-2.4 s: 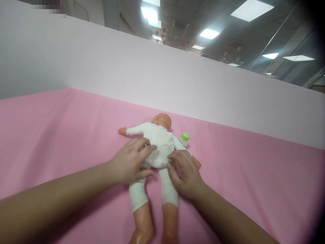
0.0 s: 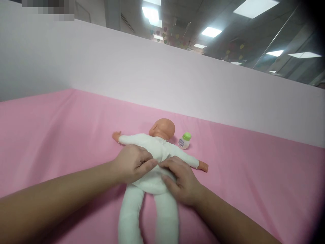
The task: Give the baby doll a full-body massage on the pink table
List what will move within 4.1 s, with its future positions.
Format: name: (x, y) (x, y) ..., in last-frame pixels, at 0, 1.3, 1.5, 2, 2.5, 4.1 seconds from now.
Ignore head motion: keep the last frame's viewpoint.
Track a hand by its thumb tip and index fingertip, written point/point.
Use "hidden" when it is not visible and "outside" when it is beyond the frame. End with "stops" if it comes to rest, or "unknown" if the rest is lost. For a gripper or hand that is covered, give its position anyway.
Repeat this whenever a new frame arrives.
left hand: (157, 163)/(150, 169) (156, 166)/(161, 151) (156, 165)/(160, 152) (155, 165)/(159, 148) (152, 166)/(159, 148) (149, 144)/(146, 150)
right hand: (164, 175)/(159, 167) (162, 167)/(159, 153) (161, 167)/(158, 153) (160, 169)/(158, 151) (158, 172)/(157, 152) (166, 159)/(161, 152)

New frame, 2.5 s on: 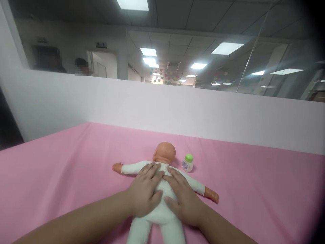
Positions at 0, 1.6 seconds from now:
left hand: (159, 192)/(165, 172) (155, 169)/(153, 176)
right hand: (165, 199)/(163, 176) (172, 184)/(167, 177)

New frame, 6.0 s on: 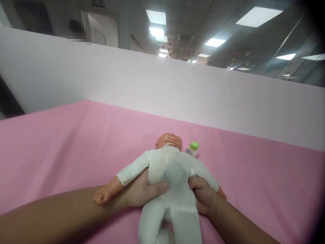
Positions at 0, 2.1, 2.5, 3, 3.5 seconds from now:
baby doll in white clothes: (172, 186) (167, 161) (165, 163) (164, 174) (162, 170)
left hand: (166, 188)/(174, 173) (154, 203)/(162, 159) (163, 203)/(160, 175) (159, 160)/(150, 163) (168, 129)/(165, 126)

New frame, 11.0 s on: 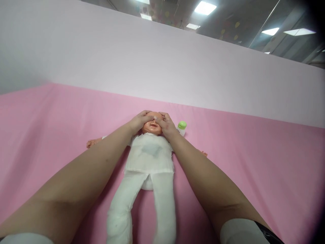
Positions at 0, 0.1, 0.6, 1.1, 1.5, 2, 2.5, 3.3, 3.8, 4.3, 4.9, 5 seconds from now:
baby doll in white clothes: (150, 155) (150, 155) (150, 154) (150, 154) (149, 150) (146, 147) (148, 146) (148, 146) (147, 147) stops
left hand: (155, 116)/(154, 114) (155, 116)/(155, 115) (152, 114)/(153, 111) (153, 117)/(152, 111) (154, 122)/(148, 111) (151, 121)/(146, 109) (150, 116)/(147, 109) (152, 119)/(146, 108) (148, 115)/(145, 110) (150, 122)/(148, 118) unknown

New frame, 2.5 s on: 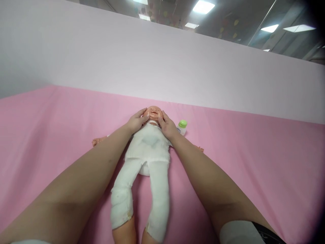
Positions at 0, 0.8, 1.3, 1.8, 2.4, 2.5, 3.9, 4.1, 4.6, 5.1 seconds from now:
left hand: (151, 115)/(148, 109) (153, 118)/(147, 108) (149, 114)/(146, 109) (151, 121)/(148, 117) unknown
right hand: (159, 116)/(162, 111) (155, 119)/(162, 111) (160, 116)/(162, 111) (152, 122)/(161, 112) (157, 117)/(159, 112) (157, 117)/(159, 112) (158, 116)/(158, 113) (153, 120)/(159, 113) (154, 120)/(158, 113) (156, 118)/(158, 113)

